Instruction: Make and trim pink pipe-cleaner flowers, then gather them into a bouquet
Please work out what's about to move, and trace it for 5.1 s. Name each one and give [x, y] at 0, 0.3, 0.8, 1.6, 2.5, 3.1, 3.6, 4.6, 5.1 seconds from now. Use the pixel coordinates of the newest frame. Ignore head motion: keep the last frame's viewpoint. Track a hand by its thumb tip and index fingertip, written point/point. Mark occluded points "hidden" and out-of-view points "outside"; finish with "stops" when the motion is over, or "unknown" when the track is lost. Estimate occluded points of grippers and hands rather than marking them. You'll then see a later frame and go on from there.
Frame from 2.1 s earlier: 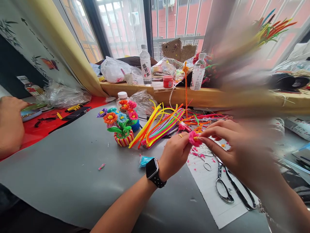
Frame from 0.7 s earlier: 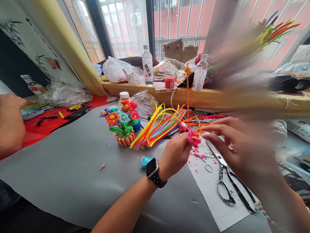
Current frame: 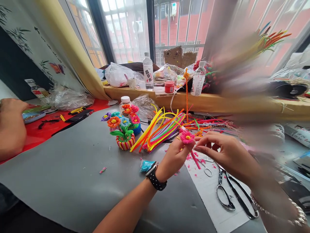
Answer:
pink pipe-cleaner flower: [189, 142] [179, 137] [186, 143] [219, 122] [219, 123] [225, 121] [225, 122] hidden hidden
bundle of multicolored pipe cleaners: [162, 130] [162, 130] [162, 130] [162, 127] [154, 116] [147, 105] [146, 104] [169, 116] [156, 101]
left hand: [195, 143]/[203, 141] [178, 128]/[186, 130] [185, 136]/[187, 133] [161, 141]/[157, 135] [159, 121]/[155, 128] [149, 116]/[149, 125] [148, 117]/[148, 126] [154, 129]/[154, 124] [148, 117]/[143, 115]
right hand: [196, 145]/[198, 151] [230, 126]/[229, 129] [188, 151]/[191, 159] [215, 135]/[218, 143] [216, 135]/[216, 141] [221, 131]/[221, 139] [221, 131]/[221, 138] unknown

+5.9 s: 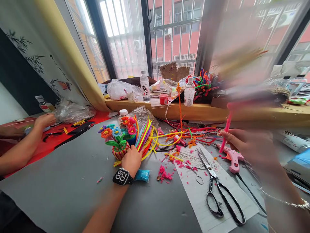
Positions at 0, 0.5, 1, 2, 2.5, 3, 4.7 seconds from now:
pink pipe-cleaner flower: [229, 122] [202, 132] [184, 140] [183, 137] [206, 126] [205, 126] [204, 128]
bundle of multicolored pipe cleaners: [143, 138] [142, 147] stops
clump of pink fuzzy trimmings: [164, 174] [164, 174] [164, 174] [164, 174] [166, 176] [174, 172] [171, 162]
left hand: [142, 149]/[135, 150] [162, 145]/[160, 142] [178, 139]/[178, 140] [178, 141]/[179, 145] [167, 180]/[168, 166] [178, 181]/[178, 170] [169, 162]/[172, 163]
right hand: [221, 132]/[222, 138] [198, 142]/[200, 149] [183, 149]/[188, 157] [183, 148]/[186, 155] [199, 138]/[200, 143] [198, 138]/[201, 144] [201, 138]/[202, 144]

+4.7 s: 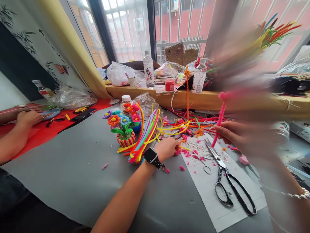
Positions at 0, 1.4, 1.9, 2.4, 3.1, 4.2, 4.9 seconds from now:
pink pipe-cleaner flower: [221, 114] [221, 114] [223, 112] [221, 113] [219, 115] [191, 138] [208, 128]
clump of pink fuzzy trimmings: [178, 150] [179, 153] [179, 153] [188, 151] [187, 147] stops
left hand: [174, 151]/[177, 152] [172, 120]/[166, 107] [188, 171]/[180, 151] [188, 156]/[189, 147] [179, 144]/[181, 145] [193, 133]/[196, 135] [200, 147]/[200, 149]
right hand: [220, 125]/[215, 133] [216, 127]/[215, 134] [217, 129]/[214, 134] [215, 129]/[214, 135] [213, 131]/[213, 137] [195, 133]/[194, 134] [213, 123]/[211, 124]

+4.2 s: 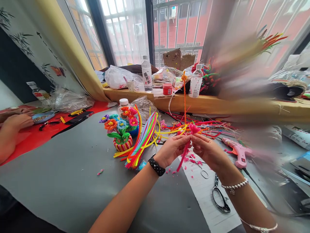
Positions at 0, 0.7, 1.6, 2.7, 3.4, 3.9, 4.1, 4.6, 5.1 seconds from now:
pink pipe-cleaner flower: [188, 142] [204, 132] [196, 139] [169, 128] [174, 137] [185, 144] [184, 144] [201, 135] [228, 134]
left hand: [190, 138]/[193, 140] [197, 152]/[197, 154] [201, 149]/[198, 154] [165, 119]/[165, 116] [176, 125]/[180, 129] [190, 137]/[193, 139] [190, 138]/[192, 141] [197, 146]/[198, 149] [192, 155]/[189, 153]
right hand: [192, 138]/[191, 139] [209, 128]/[208, 128] [198, 131]/[195, 135] [180, 152]/[182, 157] [190, 137]/[186, 142] [192, 137]/[189, 132] [190, 138]/[188, 134] [209, 127]/[208, 126] [230, 123]/[217, 123]

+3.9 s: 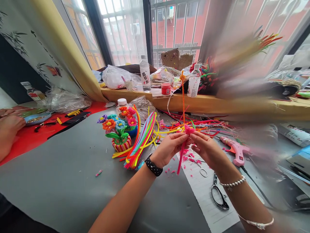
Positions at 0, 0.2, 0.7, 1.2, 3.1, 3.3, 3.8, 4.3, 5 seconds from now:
pink pipe-cleaner flower: [185, 143] [183, 143] [201, 134] [227, 132] [182, 134] [177, 133] [170, 132] [164, 131] [162, 130]
small silver scissors: [200, 165] [200, 165] [200, 165] [200, 165] [200, 165] [200, 165] [201, 165] [206, 160] [212, 158]
left hand: [189, 136]/[192, 137] [189, 137]/[191, 140] [197, 145]/[197, 148] [192, 154]/[189, 152] [183, 131]/[184, 129] [174, 124]/[177, 126] [172, 123]/[173, 124] [166, 119]/[169, 125] [163, 118]/[166, 123]
right hand: [191, 135]/[188, 131] [189, 136]/[187, 133] [208, 125]/[207, 124] [228, 121]/[216, 121] unknown

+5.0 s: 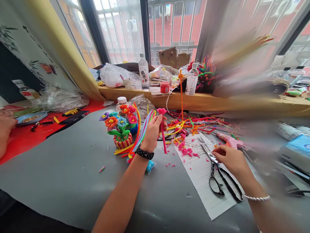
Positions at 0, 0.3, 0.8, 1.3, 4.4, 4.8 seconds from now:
clump of pink fuzzy trimmings: [183, 148] [183, 148] [179, 146] [169, 160] [176, 147] [176, 147]
small silver scissors: [209, 152] [201, 152] stops
right hand: [214, 152]/[213, 155] [200, 154]/[197, 148] [183, 149]/[180, 151] [172, 162]/[166, 161] unknown

